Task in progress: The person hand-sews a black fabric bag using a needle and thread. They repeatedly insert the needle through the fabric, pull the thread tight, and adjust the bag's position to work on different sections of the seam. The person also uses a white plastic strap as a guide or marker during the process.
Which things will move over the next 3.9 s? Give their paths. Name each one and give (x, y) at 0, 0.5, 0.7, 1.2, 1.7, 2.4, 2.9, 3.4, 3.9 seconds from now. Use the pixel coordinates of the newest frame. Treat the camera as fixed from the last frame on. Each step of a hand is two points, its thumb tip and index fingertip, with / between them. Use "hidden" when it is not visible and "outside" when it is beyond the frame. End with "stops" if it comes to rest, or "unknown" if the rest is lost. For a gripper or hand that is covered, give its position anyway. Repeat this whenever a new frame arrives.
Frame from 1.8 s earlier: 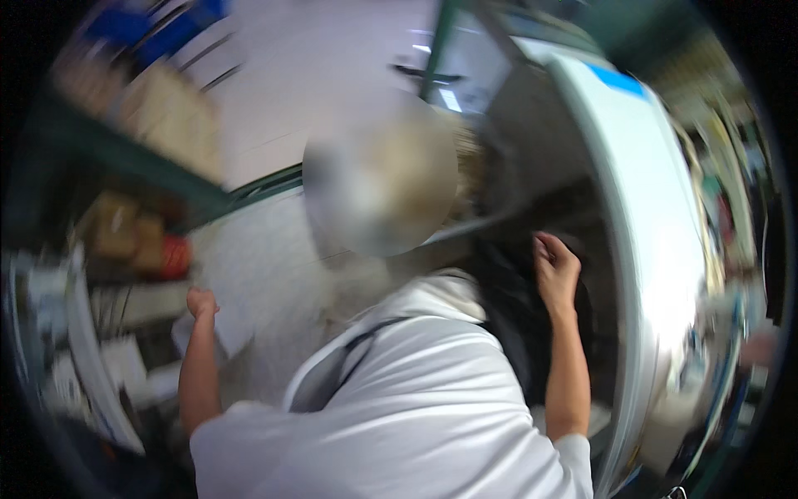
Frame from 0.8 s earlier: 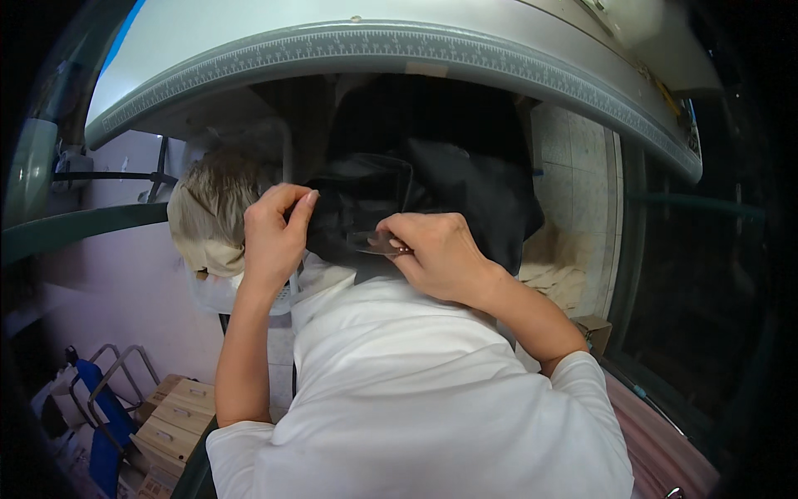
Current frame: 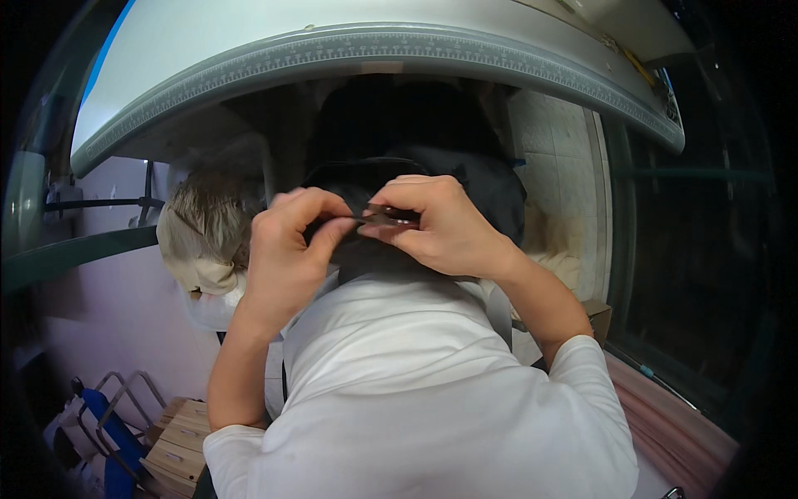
black fabric bag: (411, 206) (391, 206) (395, 210) (391, 209) (403, 208) (401, 239) (358, 255) (373, 249) (401, 192)
metal thread snips: (389, 218) (389, 267) (434, 231) (441, 271) (428, 239) (499, 226) (518, 85) outside outside
left hand: (337, 220)/(332, 214) (343, 253)/(344, 270) (330, 238)/(331, 250) (291, 204)/(288, 187) (328, 233)/(311, 199) (335, 248)/(352, 207) (218, 268)/(239, 242) (222, 267)/(241, 232) (297, 283)/(321, 253)
right hand: (376, 230)/(373, 215) (397, 264)/(385, 254) (419, 244)/(420, 238) (442, 279)/(436, 268) (384, 242)/(392, 210) (464, 216)/(436, 227) (405, 248)/(412, 262) (492, 24)/outside (480, 134)/(455, 95)

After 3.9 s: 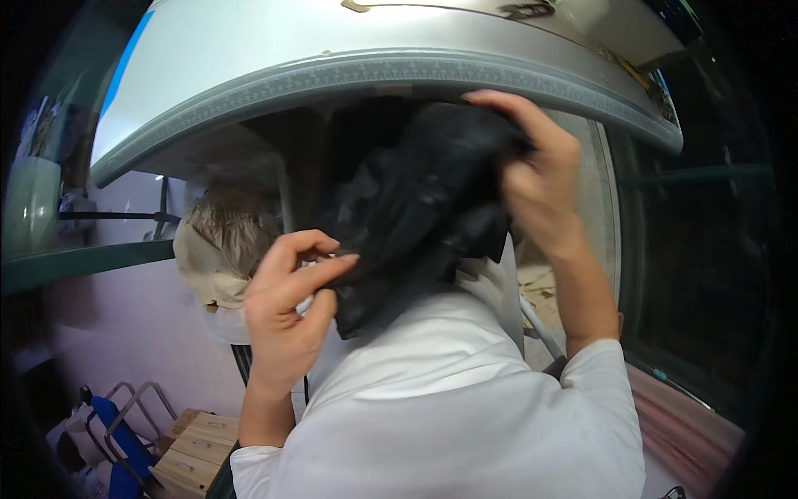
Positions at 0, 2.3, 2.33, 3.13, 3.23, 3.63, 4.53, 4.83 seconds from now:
black fabric bag: (418, 206) (423, 197) (422, 197) (426, 205) (425, 204) (444, 211) stops
left hand: (321, 291)/(345, 262) (399, 258)/(402, 256) (399, 258)/(402, 257) (413, 244)/(404, 246) (412, 244)/(403, 247) (434, 256)/(421, 243) (414, 229)/(406, 216) (414, 232)/(407, 217)
right hand: (488, 151)/(464, 115) (427, 236)/(424, 228) (426, 236)/(425, 229) (445, 242)/(449, 243) (449, 242)/(449, 242) (461, 240)/(462, 236) (523, 424)/(500, 419) (456, 278)/(473, 252)

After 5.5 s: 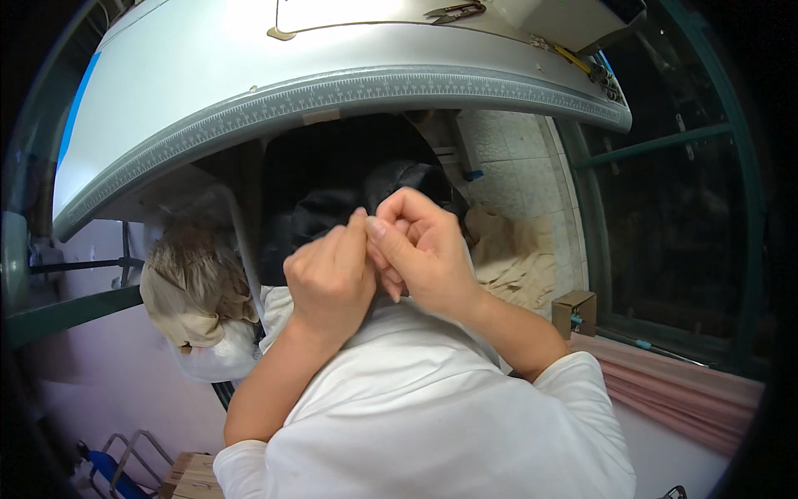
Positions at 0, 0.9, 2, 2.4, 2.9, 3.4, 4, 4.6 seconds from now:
black fabric bag: (368, 210) (332, 277) (375, 262) (378, 256) (379, 261) (383, 259) (390, 237) (376, 228)
left hand: (356, 236)/(360, 210) (258, 289)/(261, 274) (336, 274)/(337, 272) (349, 278)/(352, 277) (364, 277)/(356, 282) (371, 276)/(363, 281) (363, 257)/(363, 252) (324, 250)/(325, 250)
right hand: (373, 232)/(381, 245) (336, 310)/(350, 314) (353, 262)/(356, 249) (376, 258)/(382, 253) (390, 243)/(393, 238) (380, 258)/(391, 245) (401, 264)/(409, 243) (458, 12)/(456, 12)

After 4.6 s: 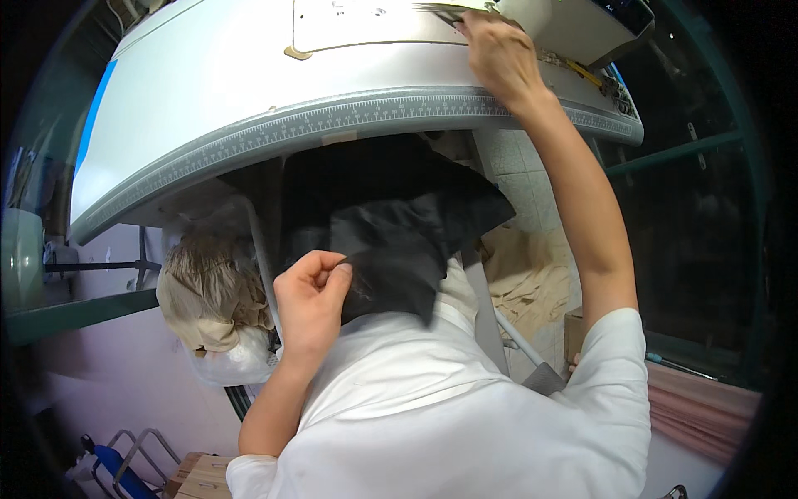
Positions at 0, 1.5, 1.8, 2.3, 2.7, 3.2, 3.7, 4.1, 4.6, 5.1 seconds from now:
black fabric bag: (393, 243) (391, 254) (403, 253) (394, 253) (385, 255) (347, 249) (327, 248) (361, 253) (370, 258) (358, 257)
metal thread snips: (464, 20) (514, 248) (571, 103) (570, 64) (524, 106) (379, 247) (373, 250) (395, 269) (404, 271) (394, 275)
left hand: (342, 266)/(343, 265) (296, 339)/(300, 331) (316, 305)/(320, 297) (305, 291)/(308, 302) (358, 281)/(364, 301) (258, 237)/(279, 236) (227, 240)/(250, 232) (318, 279)/(310, 273) (345, 289)/(348, 303) (323, 296)/(321, 321)
right hand: (472, 28)/(471, 28) (467, 265)/(470, 289) (550, 99)/(551, 94) (553, 56)/(555, 52) (479, 149)/(472, 147) (354, 279)/(342, 256) (355, 258)/(363, 255) (363, 277)/(394, 291) (376, 279)/(385, 292) (368, 287)/(368, 287)

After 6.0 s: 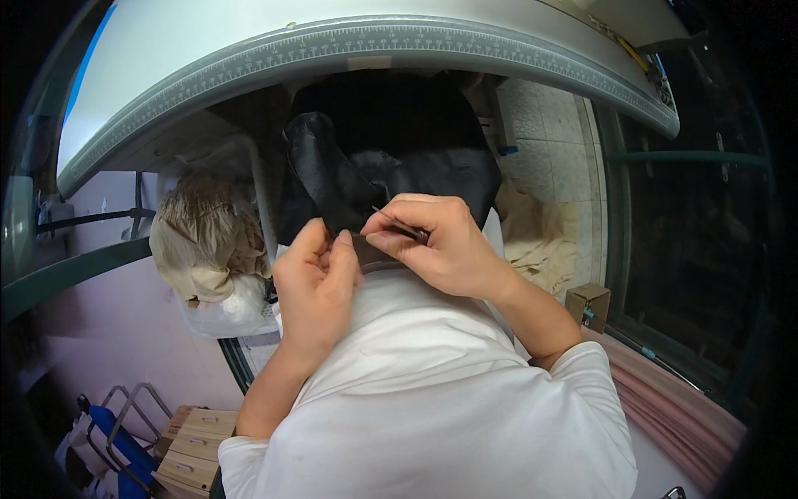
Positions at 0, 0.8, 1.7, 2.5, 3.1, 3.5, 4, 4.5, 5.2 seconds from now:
metal thread snips: (401, 226) (445, 216) (399, 246) (397, 245) (426, 234) (425, 268) (399, 247) (397, 250) (456, 251)
left hand: (348, 234)/(338, 263) (340, 254)/(333, 275) (370, 248)/(372, 263) (371, 246)/(370, 261) (353, 256)/(356, 275) (372, 249)/(370, 266) (376, 252)/(374, 264) (378, 255)/(376, 264) (381, 257)/(375, 267)
right hand: (386, 239)/(377, 230) (408, 215)/(402, 207) (412, 251)/(425, 258) (411, 258)/(411, 238) (402, 239)/(405, 228) (418, 252)/(416, 303) (406, 243)/(414, 292) (404, 255)/(420, 274) (416, 257)/(422, 247)

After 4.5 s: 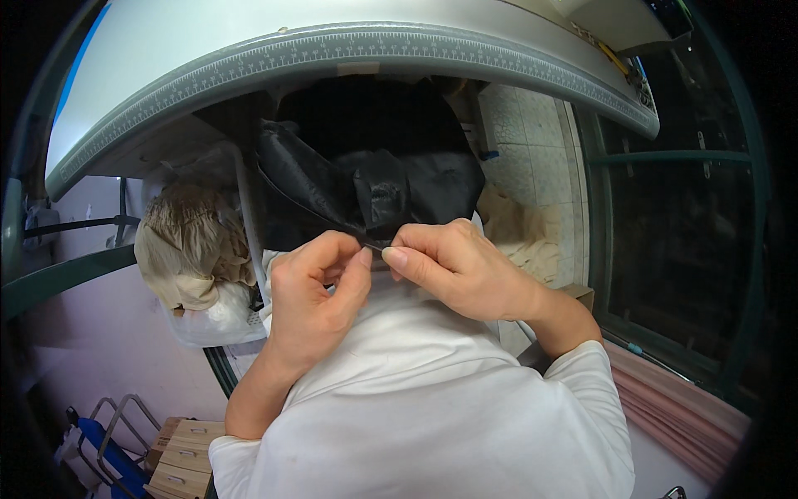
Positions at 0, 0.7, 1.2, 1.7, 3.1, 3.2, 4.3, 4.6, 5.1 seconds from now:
metal thread snips: (384, 251) (442, 249) (400, 222) (415, 241) (421, 225) (409, 227) (464, 228) (375, 263) (418, 249)
left hand: (366, 256)/(364, 265) (369, 258)/(363, 268) (351, 254)/(355, 269) (368, 244)/(368, 259) (370, 258)/(364, 266) (368, 256)/(361, 265) (365, 240)/(345, 260) (370, 249)/(348, 259) (371, 236)/(357, 249)
right hand: (392, 256)/(407, 275) (404, 257)/(409, 247) (376, 240)/(375, 237) (430, 234)/(425, 277) (394, 246)/(395, 223) (392, 247)/(394, 228) (420, 230)/(424, 216) (396, 224)/(372, 211) (410, 228)/(408, 226)

